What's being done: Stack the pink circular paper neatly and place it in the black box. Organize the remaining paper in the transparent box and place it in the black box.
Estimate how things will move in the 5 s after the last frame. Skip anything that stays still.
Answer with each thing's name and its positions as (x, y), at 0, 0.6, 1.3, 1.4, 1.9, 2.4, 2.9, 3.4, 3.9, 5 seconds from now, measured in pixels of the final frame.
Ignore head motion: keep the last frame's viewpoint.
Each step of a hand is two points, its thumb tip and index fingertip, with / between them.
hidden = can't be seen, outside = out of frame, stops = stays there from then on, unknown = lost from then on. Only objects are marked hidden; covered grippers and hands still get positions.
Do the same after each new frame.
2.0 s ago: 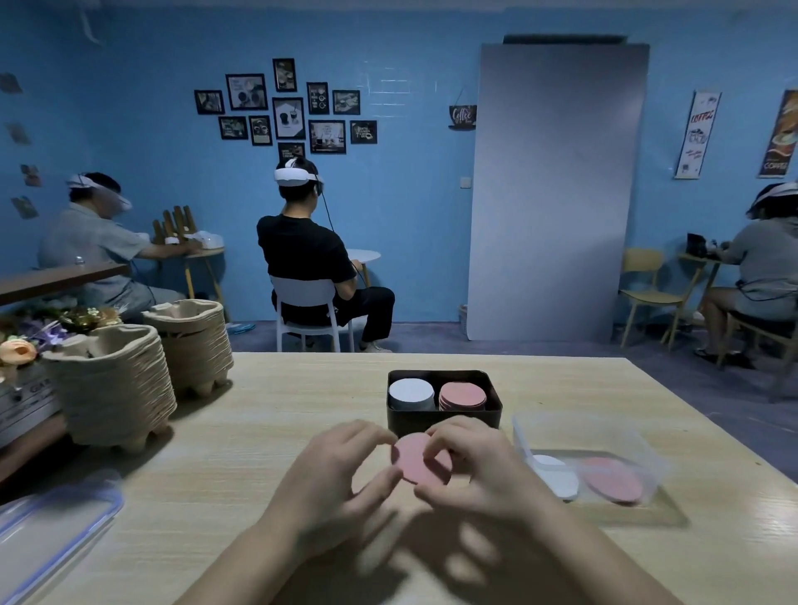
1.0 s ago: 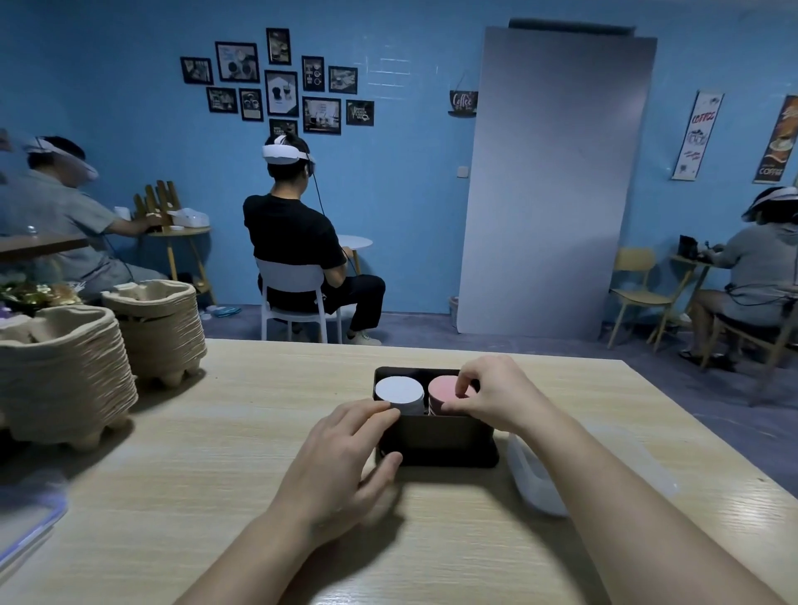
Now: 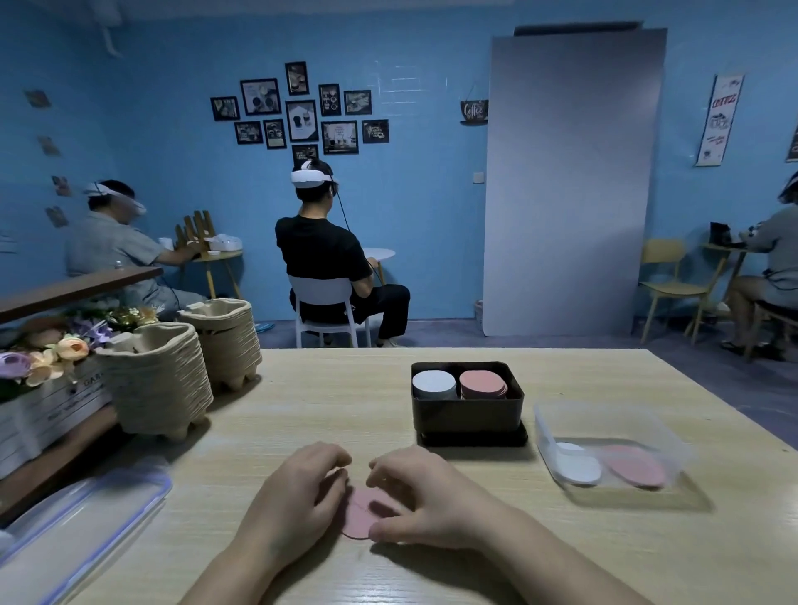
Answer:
pink paper circle: (367, 511) (384, 482) (425, 435) (449, 409) (483, 376) stops
white paper circle: (572, 460) (572, 460) (572, 460) (572, 460) (572, 460) (572, 460) (572, 460) (572, 460) (572, 460) (527, 381)
left hand: (343, 477)/(348, 472) (364, 491)/(362, 465) (417, 466)/(411, 430) (431, 440)/(426, 408) (442, 425)/(441, 403) (441, 420)/(441, 402) (464, 414)/(463, 398) (549, 451)/(557, 434) (561, 442)/(558, 439) (471, 397)/(477, 399)
right hand: (370, 529)/(370, 485) (386, 501)/(398, 475) (431, 458)/(439, 433) (453, 431)/(462, 408) (483, 384)/(496, 379) (469, 386)/(487, 381) (504, 378)/(512, 378) (589, 447)/(574, 427) (600, 467)/(554, 441) (540, 393)/(538, 380)

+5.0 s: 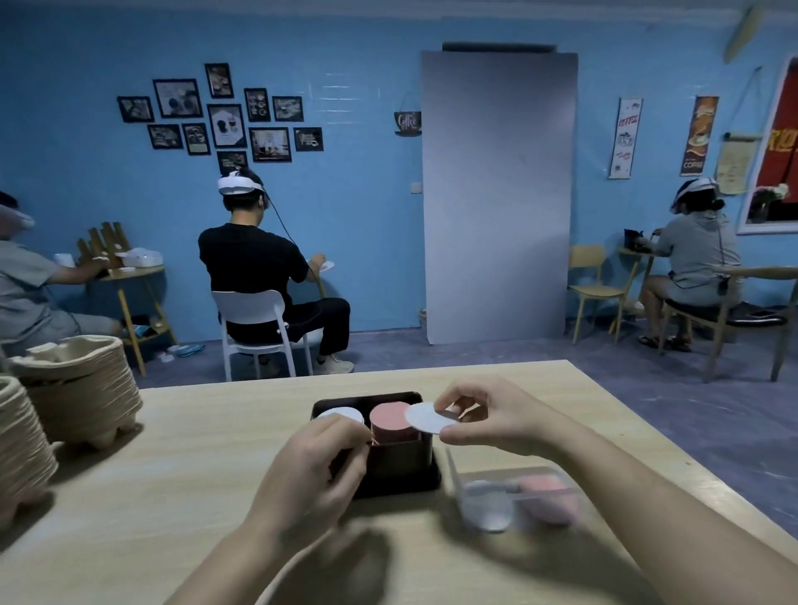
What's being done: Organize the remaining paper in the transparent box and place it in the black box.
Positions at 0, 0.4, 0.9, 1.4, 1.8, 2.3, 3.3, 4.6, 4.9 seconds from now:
white paper circle: (431, 418) (355, 409) (337, 419) (335, 420) (336, 420) (336, 420) (336, 420) hidden hidden
white paper circle: (486, 505) (486, 505) (486, 505) (486, 505) (486, 505) (486, 505) (482, 494) (334, 416) (336, 420)
left hand: (361, 449)/(369, 449) (305, 456)/(315, 449) (304, 459)/(312, 451) (310, 453)/(319, 448) (422, 468)/(431, 463) (461, 495)/(468, 468) (464, 497)/(466, 472) (307, 474)/(313, 433) (308, 472)/(315, 435)
right hand: (441, 434)/(441, 416) (352, 424)/(364, 405) (327, 435)/(350, 418) (344, 425)/(359, 418) (483, 456)/(473, 451) (510, 510)/(474, 480) (506, 492)/(472, 467) (341, 428)/(347, 411) (338, 432)/(347, 419)

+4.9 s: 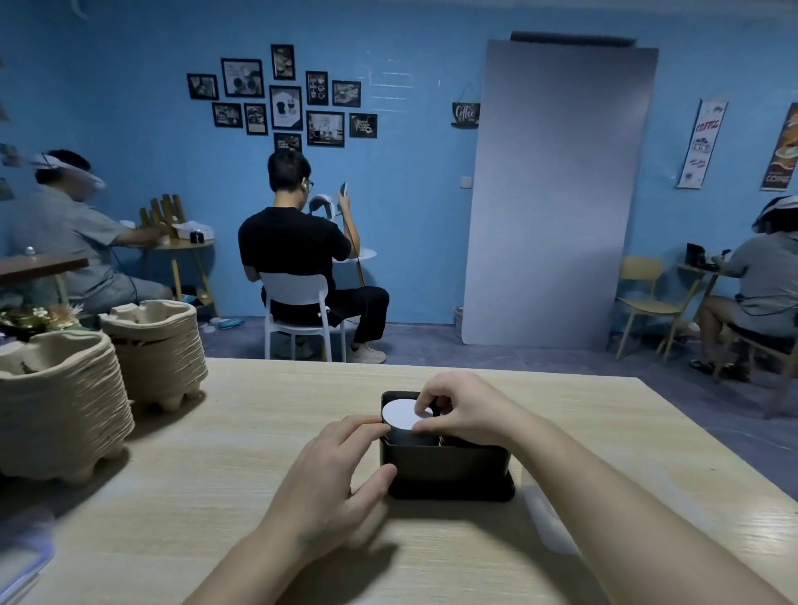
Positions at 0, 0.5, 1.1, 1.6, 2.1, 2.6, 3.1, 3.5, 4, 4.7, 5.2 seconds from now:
pink paper circle: (646, 532) (646, 532) (646, 532) (646, 532) (635, 526) (623, 502) (595, 455) (495, 406) (462, 415) (453, 415) (453, 415)
left hand: (390, 467)/(393, 429) (398, 449)/(398, 423) (581, 466)/(596, 470) (624, 505)/(617, 488) (626, 509)/(647, 502) (646, 508)/(636, 479) (609, 476)/(597, 434) (504, 427)/(501, 386) (473, 428)/(468, 402) (577, 454)/(583, 442) (643, 515)/(621, 502)
right hand: (412, 428)/(421, 415) (437, 415)/(444, 406) (690, 479)/(695, 482) (718, 576)/(686, 516) (715, 573)/(699, 510) (708, 572)/(694, 515) (687, 541)/(680, 524) (639, 521)/(645, 530) (646, 527)/(646, 529) (690, 523)/(681, 511) (704, 551)/(689, 525)

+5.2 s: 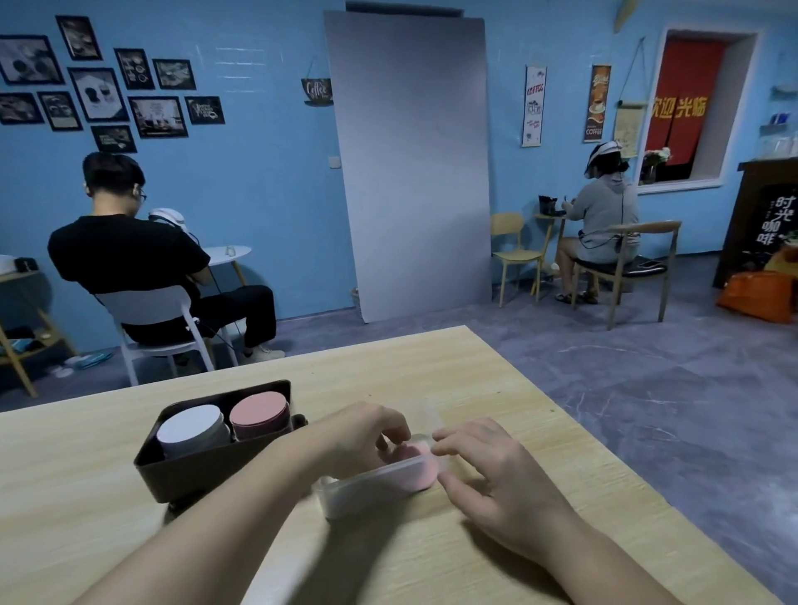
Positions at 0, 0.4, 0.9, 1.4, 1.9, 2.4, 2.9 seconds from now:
pink paper circle: (413, 467) (411, 465) (400, 445) (318, 411) (243, 409) (256, 406) (255, 407)
left hand: (402, 455)/(404, 447) (400, 457)/(418, 442) (396, 461)/(407, 419) (311, 432)/(315, 381) (240, 426)/(240, 384) (261, 412)/(252, 403) (257, 414)/(242, 406)
right hand: (441, 472)/(433, 453) (444, 474)/(433, 455) (441, 475)/(433, 455) (374, 465)/(376, 454) (314, 465)/(325, 460) (313, 464)/(326, 464) (313, 463)/(322, 455)

